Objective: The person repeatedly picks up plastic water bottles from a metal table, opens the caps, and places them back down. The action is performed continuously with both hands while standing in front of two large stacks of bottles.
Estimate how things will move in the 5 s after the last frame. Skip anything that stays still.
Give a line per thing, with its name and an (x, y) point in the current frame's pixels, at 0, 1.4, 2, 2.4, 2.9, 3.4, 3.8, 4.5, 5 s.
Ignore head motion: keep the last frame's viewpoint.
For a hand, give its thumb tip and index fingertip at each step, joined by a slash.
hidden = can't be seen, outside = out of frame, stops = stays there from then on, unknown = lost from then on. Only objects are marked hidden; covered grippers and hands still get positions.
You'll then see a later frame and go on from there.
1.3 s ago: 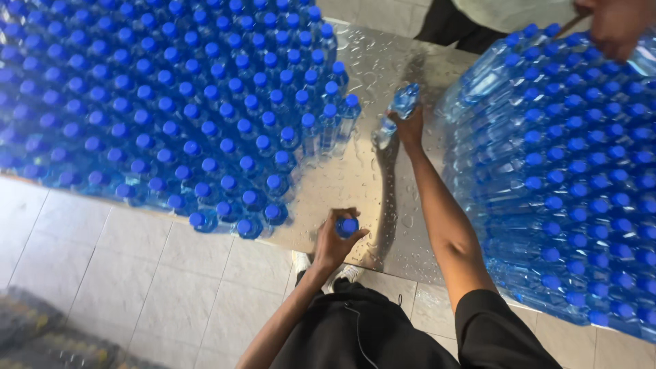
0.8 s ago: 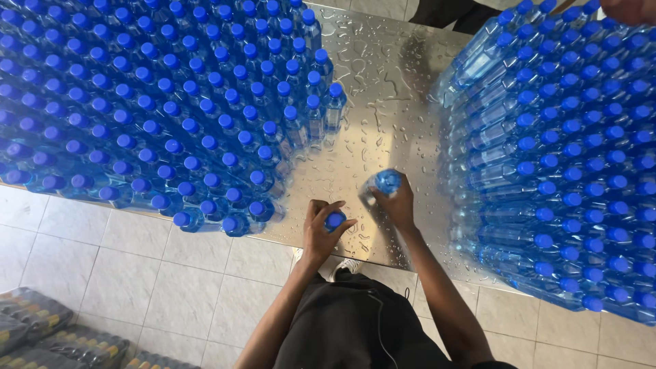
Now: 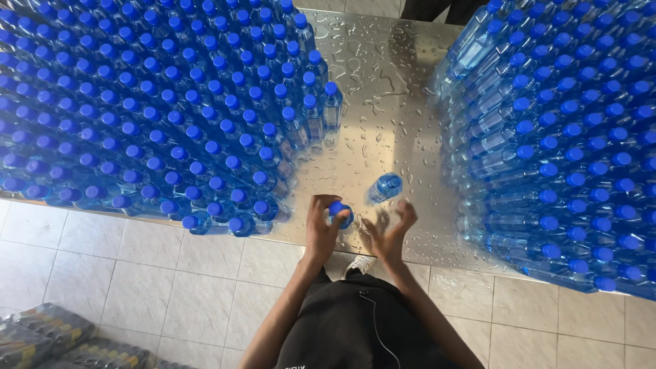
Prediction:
uncapped clear blue water bottle: (384, 189) (384, 239) (386, 202) (363, 133) (361, 125) stops
water bottle with blue cap: (340, 214) (338, 214) (337, 216) (340, 221) (347, 219) (347, 219) (346, 218) (356, 220) (353, 231)
blue bottle cap: (336, 208) (317, 209) (336, 214) (344, 217) (349, 217) (349, 217) (347, 217) (366, 220) (388, 229)
left hand: (347, 212)/(339, 197) (318, 213)/(318, 197) (341, 222)/(337, 203) (353, 225)/(348, 210) (363, 235)/(347, 207) (363, 227)/(352, 201) (362, 226)/(348, 198) (366, 237)/(367, 207) (368, 251)/(373, 222)
right hand: (364, 220)/(401, 200) (367, 250)/(375, 218) (369, 209)/(383, 180) (348, 133)/(377, 116) (357, 210)/(358, 201) (346, 213)/(336, 208) (344, 214)/(338, 205) (371, 229)/(367, 214) (378, 230)/(382, 223)

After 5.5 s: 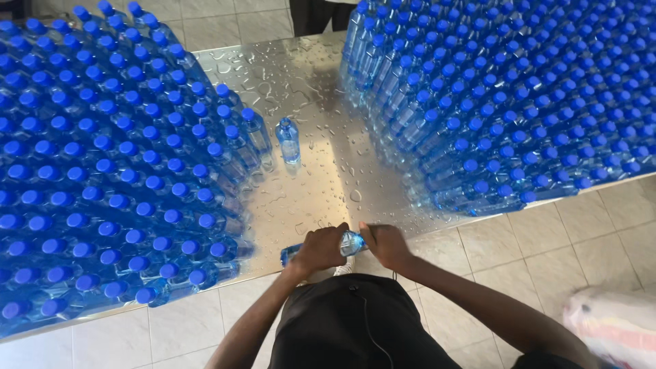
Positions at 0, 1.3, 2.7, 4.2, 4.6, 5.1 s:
water bottle with blue cap: (232, 249) (232, 249) (310, 224) (336, 254) (358, 231) (388, 223)
left hand: (342, 258)/(348, 231) (335, 244)/(325, 223) (325, 230)/(300, 214) (354, 272)/(353, 240) (363, 234)/(369, 225) (397, 232)/(398, 211)
right hand: (363, 238)/(367, 235) (355, 185)/(354, 175) (313, 233)/(315, 212) (369, 252)/(372, 234) (389, 228)/(400, 250) (420, 203)/(425, 214)

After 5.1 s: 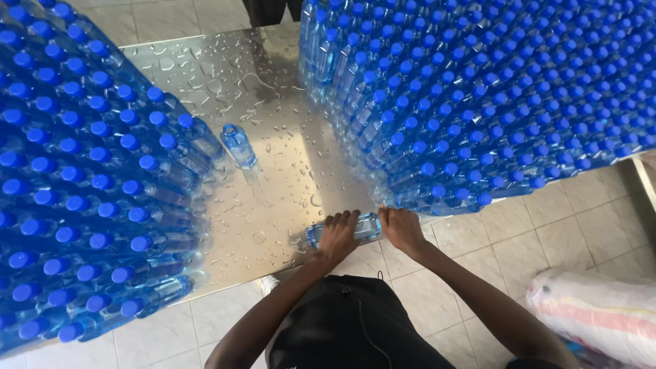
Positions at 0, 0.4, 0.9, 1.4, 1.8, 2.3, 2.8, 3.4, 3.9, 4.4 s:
water bottle with blue cap: (346, 230) (392, 192) hidden hidden hidden hidden hidden hidden hidden hidden
water bottle with blue cap: (160, 295) (160, 295) (160, 295) (202, 288) (261, 242) (255, 244) (265, 244) (267, 245) (264, 273) (281, 239)
left hand: (358, 236)/(359, 214) (360, 210)/(351, 174) (217, 314)/(209, 306) (224, 298)/(176, 282) (275, 255)/(256, 226) (268, 256)/(251, 226) (273, 255)/(266, 218) (271, 262)/(271, 224) (275, 292)/(284, 247) (279, 259)/(286, 224)
right hand: (379, 208)/(385, 217) (385, 177)/(399, 162) (206, 292)/(194, 264) (194, 306)/(203, 270) (305, 210)/(297, 205) (290, 221)/(286, 204) (279, 214)/(301, 220) (291, 241)/(300, 221) (294, 269)/(302, 236) (301, 216)/(318, 223)

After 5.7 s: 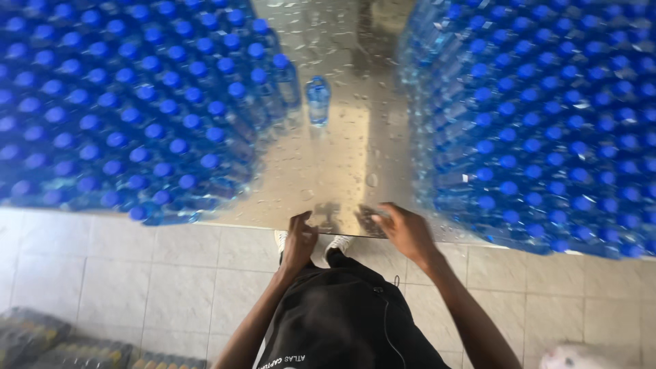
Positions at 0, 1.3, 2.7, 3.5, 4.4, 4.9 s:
water bottle with blue cap: (227, 170) (277, 202) (314, 226) (323, 219) (431, 241) (473, 226)
left hand: (316, 231)/(312, 211) (295, 227)/(276, 173) (321, 242)/(330, 213) (343, 237)/(343, 213) (441, 264)/(445, 229) (325, 232)/(324, 212)
right hand: (373, 219)/(378, 203) (289, 223)/(296, 193) (333, 235)/(348, 215) (370, 210)/(373, 224) (447, 250)/(455, 240) (464, 230)/(500, 219)

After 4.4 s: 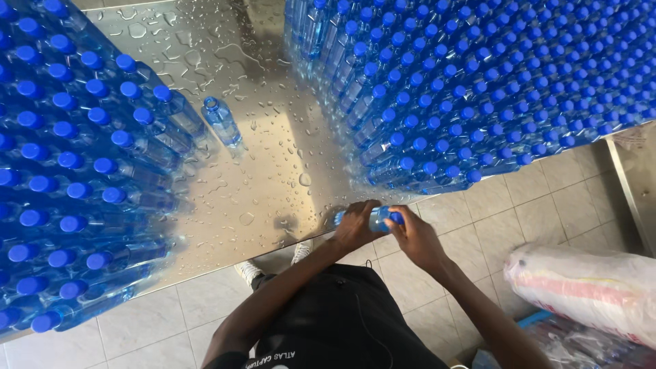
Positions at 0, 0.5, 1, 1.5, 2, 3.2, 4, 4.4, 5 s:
water bottle with blue cap: (369, 219) (398, 192) hidden hidden hidden hidden hidden hidden hidden
water bottle with blue cap: (144, 200) (140, 199) (137, 198) (207, 228) (258, 231) (248, 275) (282, 241) (301, 201) (314, 69)
left hand: (387, 235)/(379, 204) (272, 250)/(264, 232) (196, 287)/(186, 276) (230, 253)/(178, 219) (264, 247)/(261, 215) (261, 292)/(272, 257) (288, 242)/(299, 229) (320, 208)/(314, 185) (291, 190)/(256, 155)
right hand: (385, 223)/(388, 211) (393, 198)/(416, 178) (135, 223)/(145, 186) (219, 250)/(218, 210) (264, 239)/(265, 217) (277, 251)/(287, 244) (318, 236)/(331, 256) (325, 184)/(338, 192) (313, 49)/(323, 32)

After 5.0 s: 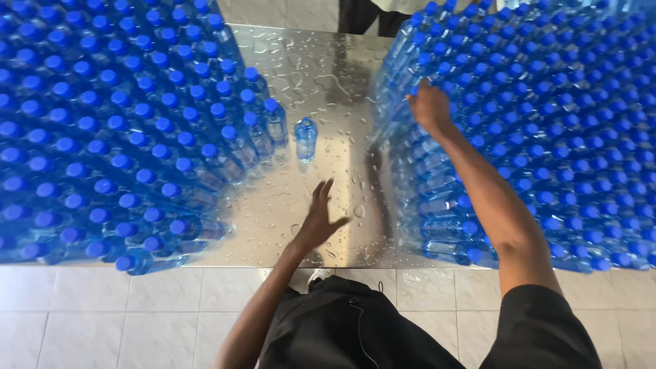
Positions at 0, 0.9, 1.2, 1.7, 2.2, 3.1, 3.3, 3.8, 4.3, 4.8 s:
water bottle with blue cap: (241, 152) (242, 155) (259, 185) (289, 251) (296, 252) (315, 254) (303, 280) (346, 234) (394, 130) hidden
left hand: (353, 220)/(331, 178) (250, 283)/(245, 264) (262, 257)/(242, 231) (303, 274)/(298, 237) (305, 272)/(301, 237) (317, 283)/(318, 250) (309, 317)/(327, 286) (359, 246)/(357, 217) (333, 225)/(315, 187) (275, 273)/(259, 247)
right hand: (407, 97)/(421, 85) (234, 159)/(241, 131) (254, 192)/(269, 169) (310, 254)/(308, 229) (320, 262)/(317, 229) (339, 250)/(349, 248) (341, 279)/(347, 265) (375, 219)/(381, 224) (403, 112)/(409, 106) (256, 165)/(268, 133)

